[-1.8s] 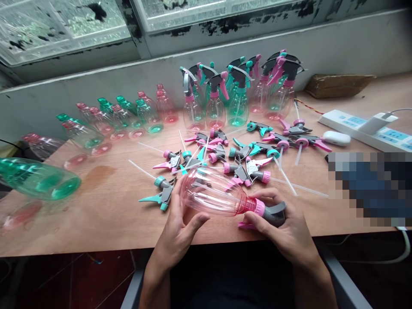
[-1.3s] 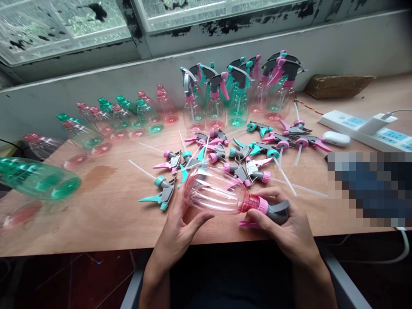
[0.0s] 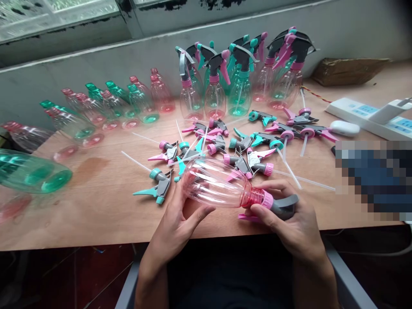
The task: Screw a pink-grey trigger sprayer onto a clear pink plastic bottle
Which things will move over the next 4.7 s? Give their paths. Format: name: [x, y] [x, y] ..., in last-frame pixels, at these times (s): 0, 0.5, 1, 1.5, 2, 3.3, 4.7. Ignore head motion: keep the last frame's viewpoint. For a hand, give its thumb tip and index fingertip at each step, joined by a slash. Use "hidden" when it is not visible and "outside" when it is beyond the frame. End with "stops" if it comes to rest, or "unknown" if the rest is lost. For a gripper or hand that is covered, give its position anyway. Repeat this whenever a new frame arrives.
left hand: [208, 204]/[194, 170] [208, 203]/[191, 168] [211, 202]/[194, 168] [210, 202]/[194, 167] [211, 201]/[195, 168] [217, 205]/[203, 169] [219, 203]/[205, 172]

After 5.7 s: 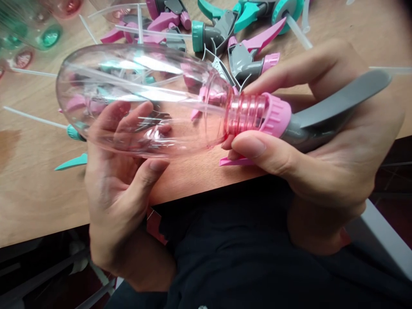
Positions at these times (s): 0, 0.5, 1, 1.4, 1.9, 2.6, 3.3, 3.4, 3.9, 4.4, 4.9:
clear pink plastic bottle: [149, 101] [148, 98] [148, 98] [160, 114] [167, 124] [170, 129] [171, 129] stops
pink-grey trigger sprayer: [306, 127] hidden hidden [305, 125] [298, 129] [278, 138] [278, 137] [277, 137] [277, 139] [278, 140] [281, 139]
left hand: [167, 162]/[122, 106] [175, 173]/[131, 103] [173, 170]/[127, 103] [168, 160]/[123, 99] [160, 154]/[123, 105] [157, 159]/[113, 107] [159, 160]/[116, 111] [160, 161]/[118, 113] [160, 163]/[122, 114] [162, 163]/[125, 114] unknown

